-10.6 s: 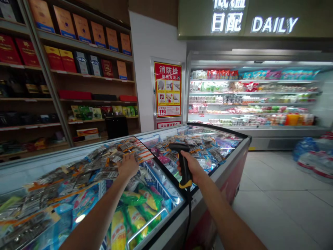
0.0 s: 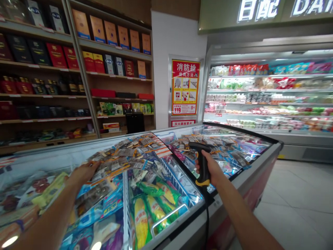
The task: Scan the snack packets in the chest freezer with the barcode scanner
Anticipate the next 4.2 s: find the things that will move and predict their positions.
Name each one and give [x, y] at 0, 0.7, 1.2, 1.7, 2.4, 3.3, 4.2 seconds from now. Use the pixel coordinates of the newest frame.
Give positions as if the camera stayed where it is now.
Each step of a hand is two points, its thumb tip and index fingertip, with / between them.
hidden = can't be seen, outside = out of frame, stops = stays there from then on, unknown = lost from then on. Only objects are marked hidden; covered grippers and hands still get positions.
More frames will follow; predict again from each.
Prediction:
black and yellow barcode scanner: [202, 162] [206, 163] [216, 163] [222, 163] [224, 162] [217, 160] [242, 162]
dark snack packet with white label: hidden [147, 196] [155, 186] [158, 158] [184, 147] [185, 146] hidden
left hand: [100, 164]/[95, 166] [131, 155]/[118, 157] [158, 187]/[153, 170] [161, 160]/[153, 156] [185, 152]/[184, 149] [186, 150]/[185, 149] unknown
right hand: [201, 152]/[197, 156] [206, 151]/[202, 156] [215, 151]/[212, 156] [221, 151]/[218, 156] [224, 150]/[220, 155] [216, 147]/[211, 152] [243, 150]/[239, 155]

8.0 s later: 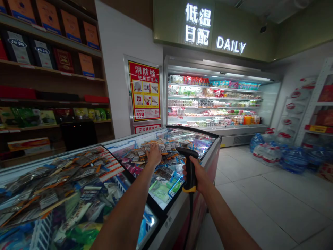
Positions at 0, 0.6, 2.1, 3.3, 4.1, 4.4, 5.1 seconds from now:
black and yellow barcode scanner: [189, 169] [174, 173] [161, 181] [164, 177] [166, 173] [176, 169] [175, 172]
orange-edged snack packet: hidden hidden [122, 161] [121, 169] [131, 165] [142, 158] hidden
left hand: [159, 150]/[160, 145] [105, 167]/[106, 161] [109, 165]/[111, 162] [125, 166]/[124, 163] [128, 164]/[126, 161] [144, 164]/[143, 156] [105, 171]/[102, 167]
right hand: [189, 156]/[186, 162] [174, 159]/[170, 166] [159, 164]/[157, 175] [162, 161]/[158, 169] [166, 158]/[161, 165] [177, 156]/[173, 163] [175, 158]/[171, 165]

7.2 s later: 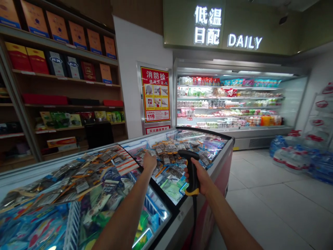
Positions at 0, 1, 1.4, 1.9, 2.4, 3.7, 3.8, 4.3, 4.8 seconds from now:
black and yellow barcode scanner: [191, 171] [165, 167] [167, 169] [167, 171] [164, 172] [184, 162] [186, 163] [171, 169] [162, 173]
small clear snack packet: hidden hidden hidden [116, 159] [128, 152] [158, 148] [160, 148] hidden hidden
left hand: [153, 155]/[152, 153] [97, 173]/[91, 169] [99, 172]/[94, 174] [114, 164]/[113, 159] [124, 163]/[121, 158] [157, 156]/[157, 150] [159, 156]/[158, 150] [128, 164]/[127, 159] [99, 177]/[96, 180]
right hand: [190, 158]/[186, 163] [164, 154]/[161, 161] [165, 156]/[162, 162] [166, 157]/[161, 163] [165, 157]/[160, 163] [186, 151]/[182, 157] [186, 151]/[183, 157] [172, 156]/[168, 162] [162, 159]/[159, 166]

